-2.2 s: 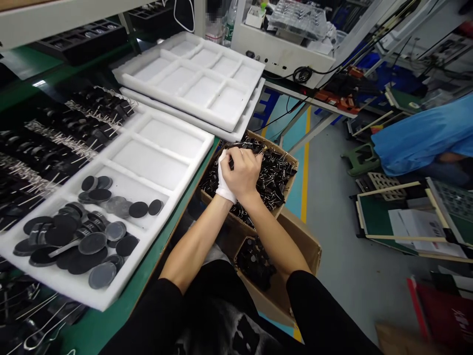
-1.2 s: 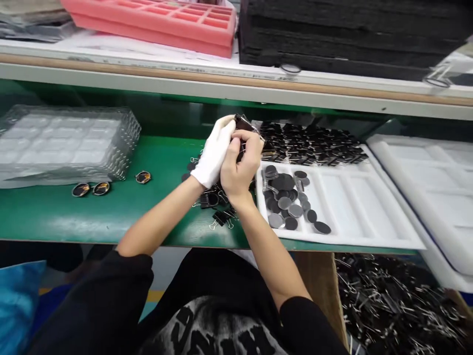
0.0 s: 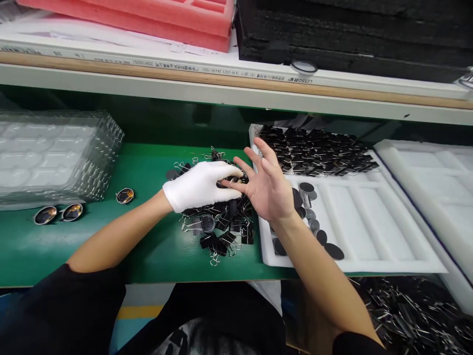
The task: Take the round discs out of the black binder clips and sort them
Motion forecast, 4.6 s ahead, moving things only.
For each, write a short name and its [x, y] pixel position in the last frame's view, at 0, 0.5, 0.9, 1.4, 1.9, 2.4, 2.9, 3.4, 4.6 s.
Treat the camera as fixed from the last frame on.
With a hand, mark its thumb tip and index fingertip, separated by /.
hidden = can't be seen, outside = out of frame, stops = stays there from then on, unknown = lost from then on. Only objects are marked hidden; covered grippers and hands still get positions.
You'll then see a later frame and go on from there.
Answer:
handful of black binder clips: [225, 205] [225, 205] [225, 205] [220, 197] [223, 202] stops
round disc clamped in binder clips: hidden hidden hidden hidden hidden hidden [209, 166] [237, 158] [247, 174]
left hand: [237, 192]/[243, 178] [243, 205]/[257, 185] [242, 194]/[250, 179] [222, 184]/[227, 165] [216, 151]/[204, 175] [223, 184]/[194, 188] [202, 162]/[183, 175] [222, 165]/[224, 168] [233, 173]/[214, 177]
right hand: [260, 158]/[255, 138] [259, 153]/[254, 141] [260, 164]/[258, 154] [195, 235]/[191, 231] [210, 211]/[207, 208] [231, 193]/[228, 167] [222, 151]/[220, 152] [250, 153]/[248, 145] [271, 177]/[261, 174]

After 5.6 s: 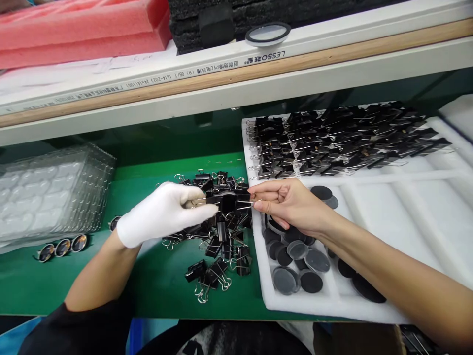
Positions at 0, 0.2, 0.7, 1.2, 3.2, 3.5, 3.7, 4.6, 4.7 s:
round disc clamped in binder clips: [228, 202] [228, 204] [233, 195] [245, 206] hidden hidden hidden hidden hidden
shiny round case with copper interior: [115, 224] [115, 224] [115, 224] [115, 224] [122, 222] [122, 217] [196, 239] [282, 214] [282, 212]
dark round disc: hidden hidden hidden hidden hidden [345, 232] [284, 252] [284, 211] [283, 210]
left hand: [215, 206]/[183, 213] [215, 211]/[181, 214] [208, 193]/[199, 190] [216, 215]/[223, 193] [132, 224]/[126, 216] [137, 220]/[127, 216] [199, 248]/[191, 225] [222, 194]/[206, 196] [218, 186]/[204, 200]
right hand: [246, 208]/[243, 196] [246, 210]/[242, 198] [254, 206]/[246, 176] [256, 206]/[246, 204] unknown

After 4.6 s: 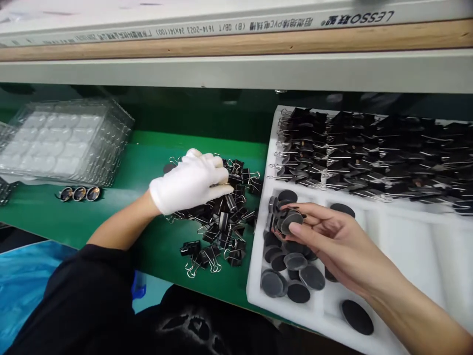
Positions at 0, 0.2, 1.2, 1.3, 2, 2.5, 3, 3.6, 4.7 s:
shiny round case with copper interior: [289, 225] [291, 224] [258, 245] [259, 243] [313, 239] [264, 251] [253, 262] [263, 255] [284, 257]
dark round disc: [291, 222] [291, 222] [273, 216] [273, 216] [319, 212] [270, 232] [257, 254] [271, 239] [280, 242]
black binder clip: hidden [224, 177] [228, 237] [232, 236] [299, 272] hidden hidden hidden [311, 289]
black binder clip: hidden hidden hidden hidden hidden [222, 206] [231, 239] [244, 233] [261, 248]
left hand: [229, 184]/[212, 182] [228, 178]/[209, 188] [223, 216]/[201, 219] [226, 218]/[207, 220] [236, 205]/[219, 196] [227, 194]/[217, 197] [235, 235]/[209, 218] [238, 219]/[218, 218] [246, 233]/[252, 211]
right hand: [287, 222]/[282, 207] [287, 223]/[283, 213] [265, 220]/[278, 209] [266, 221]/[278, 210] [311, 210]/[305, 209] [263, 236]/[262, 220] [243, 253]/[235, 244] [262, 238]/[259, 231] [267, 249]/[265, 226]

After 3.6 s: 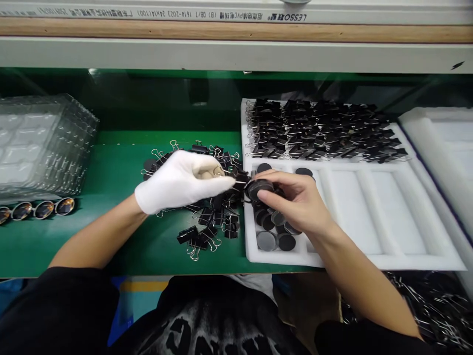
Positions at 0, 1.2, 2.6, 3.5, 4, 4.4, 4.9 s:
black binder clip: hidden [292, 200] hidden hidden [391, 176] stops
black binder clip: [241, 182] [256, 195] hidden hidden [376, 175] stops
shiny round case with copper interior: hidden hidden outside [134, 196] [210, 204] [227, 209] [240, 186]
dark round disc: hidden hidden hidden hidden [208, 204] [227, 206] [240, 183]
left hand: [232, 182]/[214, 189] [241, 193]/[241, 180] outside [138, 200]/[128, 190] [218, 212]/[203, 193] [224, 205]/[208, 185] [187, 163]/[161, 178]
right hand: [254, 194]/[251, 187] [259, 203]/[254, 186] unknown

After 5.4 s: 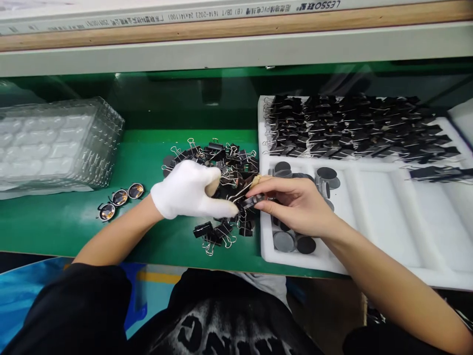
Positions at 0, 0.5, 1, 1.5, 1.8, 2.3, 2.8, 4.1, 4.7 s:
shiny round case with copper interior: [255, 201] [271, 181] [270, 189] [268, 188] [275, 179] [262, 203] [256, 210] [270, 182] [284, 197]
dark round disc: [255, 201] [273, 179] [270, 189] [268, 188] [275, 179] [262, 203] [256, 211] [270, 182] [284, 197]
black binder clip with tan tape: [250, 183] [247, 184] [258, 195] [260, 194] [289, 164] [277, 191] [267, 202] [292, 178] [298, 198]
black binder clip: hidden hidden hidden hidden hidden [212, 184] [238, 196] [251, 186] [262, 196]
left hand: [229, 201]/[203, 194] [224, 193]/[202, 200] [235, 203]/[211, 209] [227, 189]/[208, 195] [206, 177]/[191, 177] [208, 180]/[188, 191] [234, 210]/[205, 201] [241, 181]/[232, 204] [238, 194]/[243, 177]
right hand: [251, 204]/[245, 201] [266, 181]/[262, 172] [264, 193]/[260, 180] [264, 188]/[262, 173] [275, 173]/[271, 168] [258, 205]/[260, 189] [245, 220]/[245, 208] [260, 190]/[278, 176] [283, 201]/[277, 190]

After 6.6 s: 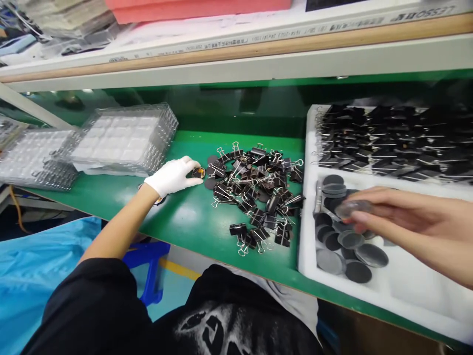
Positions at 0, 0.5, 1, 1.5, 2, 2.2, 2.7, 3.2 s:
shiny round case with copper interior: [197, 173] [246, 188] [311, 189] [328, 181] [313, 207] [308, 216] [323, 191] [342, 174]
dark round disc: [353, 209] [310, 194] [315, 186] [332, 179] [321, 206] [315, 215] [328, 188] [347, 174]
black binder clip: hidden hidden hidden [284, 156] [303, 189] [294, 200] [306, 189] [356, 153]
left hand: [200, 181]/[198, 167] [247, 192]/[237, 179] [276, 173]/[271, 155] [285, 156]/[274, 158] [295, 193]/[267, 189] [291, 212]/[260, 201] [286, 189]/[262, 196] [278, 147]/[264, 156]
right hand: [348, 216]/[344, 206] [313, 199]/[310, 190] [313, 192]/[307, 178] [332, 175]/[327, 170] [312, 212]/[309, 202] [308, 223]/[304, 214] [323, 190]/[313, 179] [348, 176]/[339, 162]

